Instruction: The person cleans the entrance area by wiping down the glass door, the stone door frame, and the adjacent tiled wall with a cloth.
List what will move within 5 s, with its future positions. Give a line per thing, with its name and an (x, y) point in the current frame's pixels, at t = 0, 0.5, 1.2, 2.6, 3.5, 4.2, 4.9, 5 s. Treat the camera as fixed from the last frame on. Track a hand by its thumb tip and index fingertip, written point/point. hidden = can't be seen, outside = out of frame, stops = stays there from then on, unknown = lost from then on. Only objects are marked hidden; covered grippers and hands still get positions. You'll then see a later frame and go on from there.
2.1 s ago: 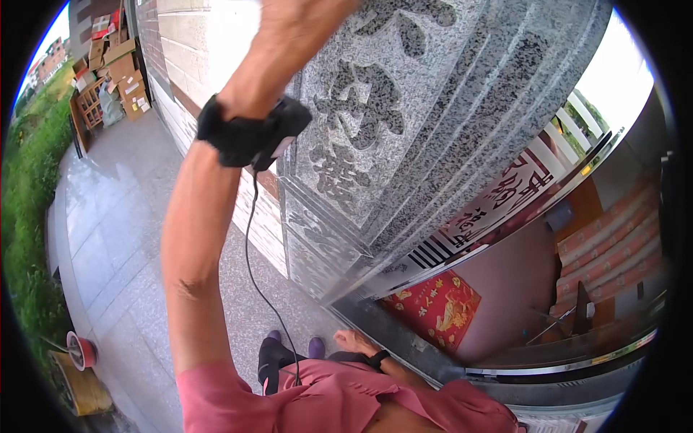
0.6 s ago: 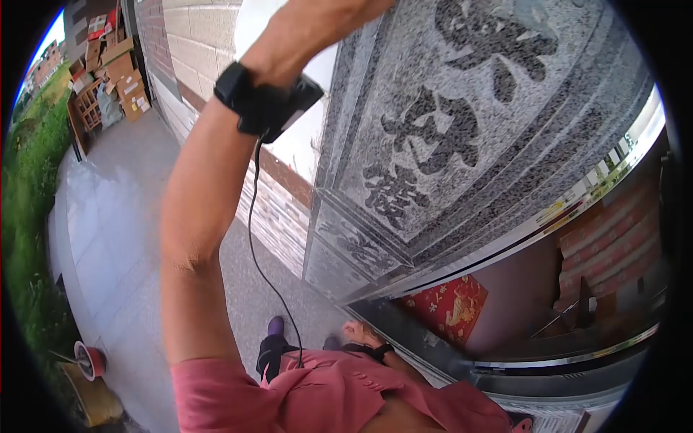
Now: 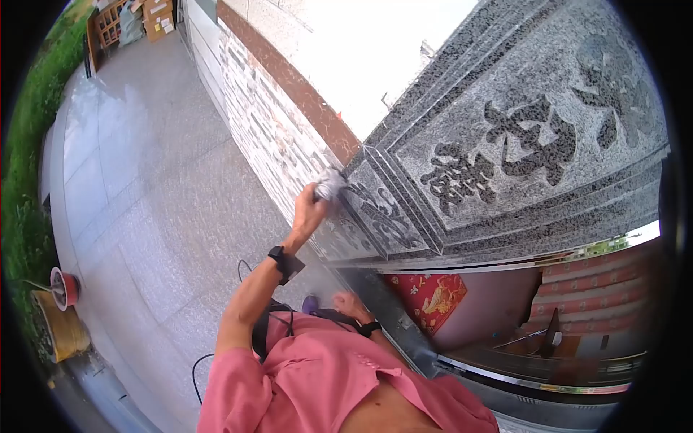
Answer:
grey cloth with red print: (330, 186) (274, 51) (338, 159) (322, 199) (234, 41) outside outside (265, 29)
left hand: (322, 195)/(322, 185) (278, 70)/(273, 64) (328, 175)/(325, 153) (318, 203)/(319, 198) (233, 45)/(233, 43) (281, 11)/outside (272, 0)/outside (260, 44)/(266, 29)
right hand: (335, 300)/(333, 298) (334, 305)/(332, 305) (339, 295)/(337, 295) (312, 282)/(311, 282) (266, 249)/(267, 251) (294, 249)/(293, 253) (279, 249)/(278, 256) (277, 257)/(277, 262)

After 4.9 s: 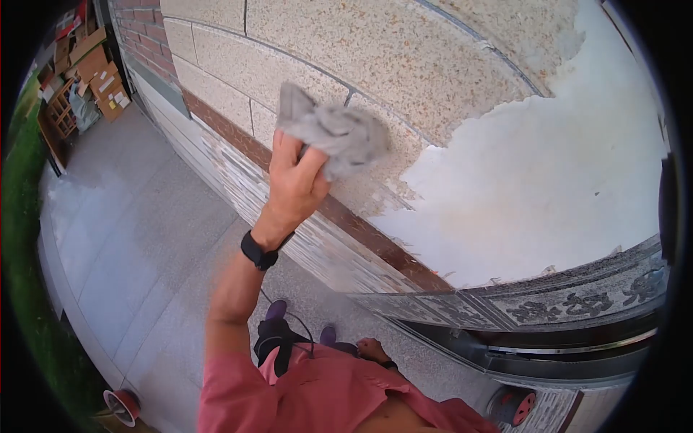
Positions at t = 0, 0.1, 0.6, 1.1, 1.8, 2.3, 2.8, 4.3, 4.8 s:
grey cloth with red print: (338, 132) (303, 171) (396, 23) hidden outside hidden hidden hidden outside
left hand: (327, 154)/(337, 138) (304, 195)/(308, 175) (369, 62)/(375, 27) unknown
right hand: (358, 343)/(357, 346) (358, 349)/(357, 351) (358, 342)/(358, 339) (357, 342)/(358, 340) (357, 334)/(358, 332) unknown

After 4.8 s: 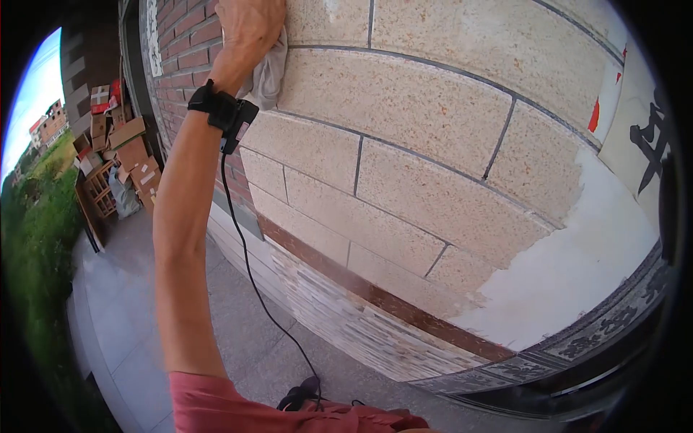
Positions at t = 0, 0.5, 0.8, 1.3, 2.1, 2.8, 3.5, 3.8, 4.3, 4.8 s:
grey cloth with red print: (271, 67) (308, 92) (445, 66) (295, 123) (350, 119) (475, 243) (247, 198) (311, 248) (401, 323) (267, 249)
left hand: outside outside (424, 83)/(432, 60) (264, 53)/(260, 34) (344, 153)/(339, 132) (449, 260)/(464, 252) (255, 205)/(248, 201) (317, 261)/(311, 253) (391, 328)/(391, 320) (262, 253)/(259, 252)
right hand: (382, 396)/(384, 392) (394, 421)/(397, 419) (392, 417)/(393, 416) (385, 421)/(388, 418) (390, 418)/(392, 415) (397, 425)/(397, 424) (379, 420)/(381, 422) (386, 418)/(387, 420) (391, 419)/(391, 422) (376, 417)/(377, 420)

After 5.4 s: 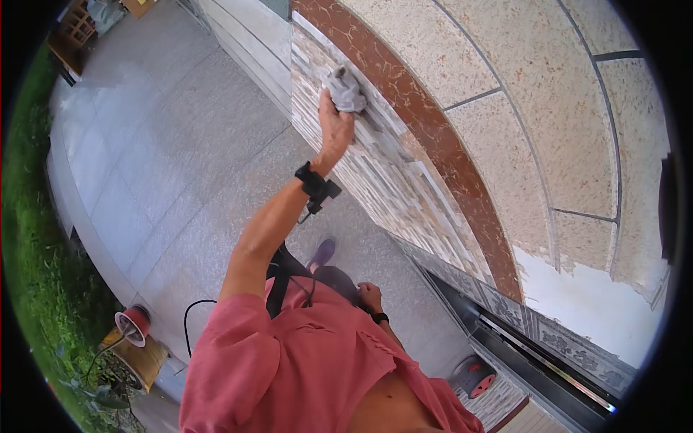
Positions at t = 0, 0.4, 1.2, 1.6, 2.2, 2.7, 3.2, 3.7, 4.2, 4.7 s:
grey cloth with red print: (345, 90) (385, 155) outside (389, 152) outside (430, 146) (418, 261) (380, 250) (297, 139) (294, 20)
left hand: (350, 101)/(345, 85) (407, 172)/(401, 165) (318, 19)/(302, 18) (389, 180)/(384, 173) outside (434, 177)/(420, 165) (419, 260)/(419, 258) (367, 259)/(370, 247) (247, 250)/(242, 236) (248, 273)/(249, 270)
right hand: (360, 286)/(358, 284) (364, 287)/(361, 287) (355, 282)/(353, 284) (357, 278)/(354, 278) (354, 275)/(352, 275) (357, 279)/(355, 280) (412, 271)/(402, 264) (384, 246)/(365, 238) (295, 149)/(301, 138) (301, 36)/(281, 18)

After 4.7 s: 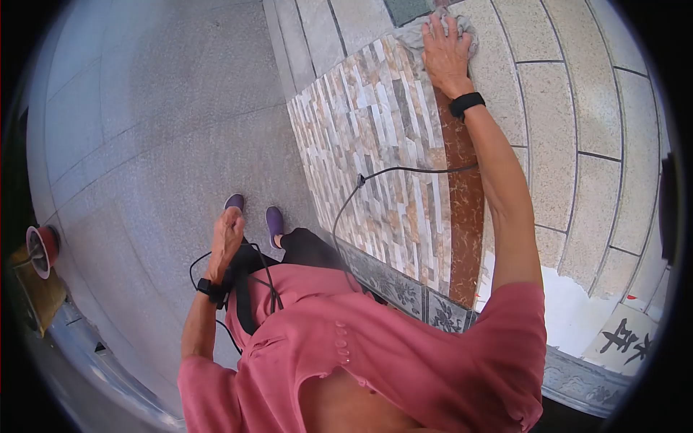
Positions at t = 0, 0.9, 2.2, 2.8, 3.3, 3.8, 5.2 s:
grey cloth with red print: (433, 38) (370, 118) (327, 155) (323, 161) (307, 123) hidden hidden
left hand: (238, 219)/(239, 216) (239, 270)/(240, 271) (261, 271)/(247, 264) stops
right hand: (427, 50)/(426, 29) (369, 130)/(368, 126) (329, 157)/(329, 155) (326, 145)/(326, 145) (313, 124)/(313, 121) (335, 216)/(339, 216) (322, 200)/(325, 199)

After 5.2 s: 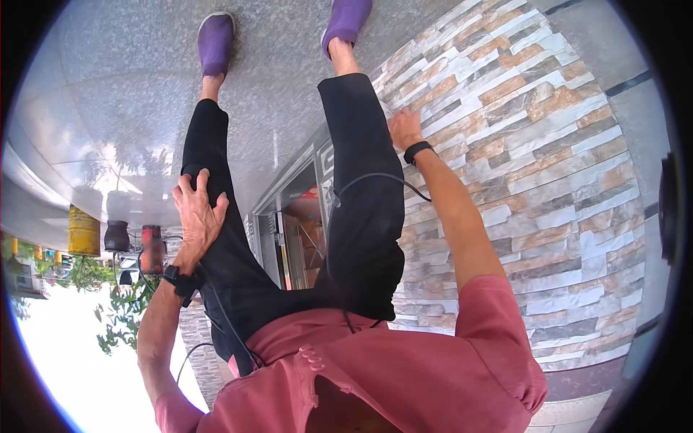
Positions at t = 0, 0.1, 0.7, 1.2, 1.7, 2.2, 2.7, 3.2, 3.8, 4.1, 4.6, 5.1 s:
grey cloth with red print: hidden (397, 94) (500, 16) (557, 105) (591, 137) (625, 183) hidden hidden hidden outside (520, 368) (315, 424)
left hand: (219, 197)/(206, 170) (222, 196)/(208, 168) (236, 190)/(223, 161) (198, 204)/(183, 179) (137, 226)/(136, 217) (200, 267)/(191, 233) unknown
right hand: (392, 124)/(396, 125) (405, 102)/(408, 103) (504, 21)/(506, 19) (548, 134)/(550, 132) (446, 243)/(450, 237) (630, 191)/(628, 172) unknown

